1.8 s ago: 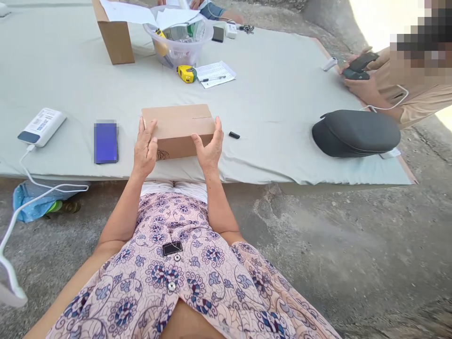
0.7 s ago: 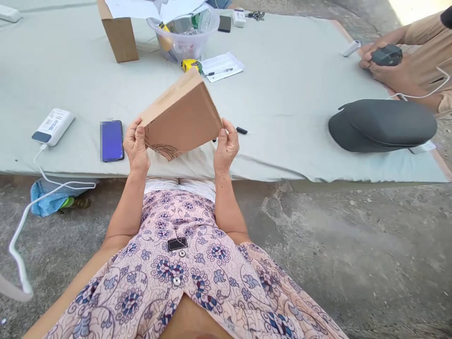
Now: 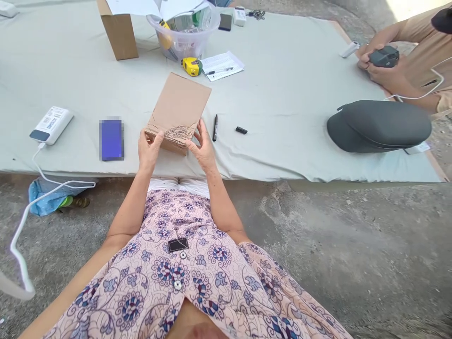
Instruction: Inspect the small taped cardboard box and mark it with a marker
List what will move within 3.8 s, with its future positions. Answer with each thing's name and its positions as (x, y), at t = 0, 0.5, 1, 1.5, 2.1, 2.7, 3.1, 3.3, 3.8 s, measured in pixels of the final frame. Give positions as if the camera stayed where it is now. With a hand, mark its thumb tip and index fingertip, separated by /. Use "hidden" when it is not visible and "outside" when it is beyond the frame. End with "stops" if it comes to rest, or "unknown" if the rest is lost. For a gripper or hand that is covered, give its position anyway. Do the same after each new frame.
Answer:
small taped cardboard box: (177, 113) (175, 117) (176, 120) (174, 122) (178, 117) (172, 109) (169, 112) stops
black marker: (215, 127) (215, 127) (215, 127) (215, 127) (215, 127) (212, 127) (215, 135) (201, 142) (209, 142)
left hand: (161, 132)/(153, 129) (167, 134)/(153, 135) (168, 140)/(153, 119) (161, 132)/(154, 116) (163, 129)/(155, 113) stops
right hand: (186, 139)/(198, 117) (186, 138)/(193, 122) (184, 139)/(198, 118) (188, 133)/(197, 114) (185, 130)/(195, 115) (218, 132)/(208, 128) (217, 136)/(212, 132) (201, 142)/(199, 139) (210, 141)/(207, 139)

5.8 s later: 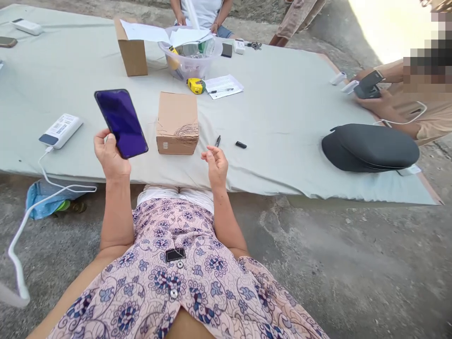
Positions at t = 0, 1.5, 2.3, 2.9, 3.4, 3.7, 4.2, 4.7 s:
smartphone with blue screen: (121, 123) (120, 149) (125, 145) stops
left hand: (114, 136)/(109, 133) (112, 142)/(106, 148) (117, 143)/(116, 144) (167, 135)/(156, 117) (178, 137)/(169, 123) (168, 136)/(161, 124) (165, 140)/(166, 136) (168, 119)/(168, 110)
right hand: (207, 152)/(205, 149) (187, 164)/(186, 161) unknown

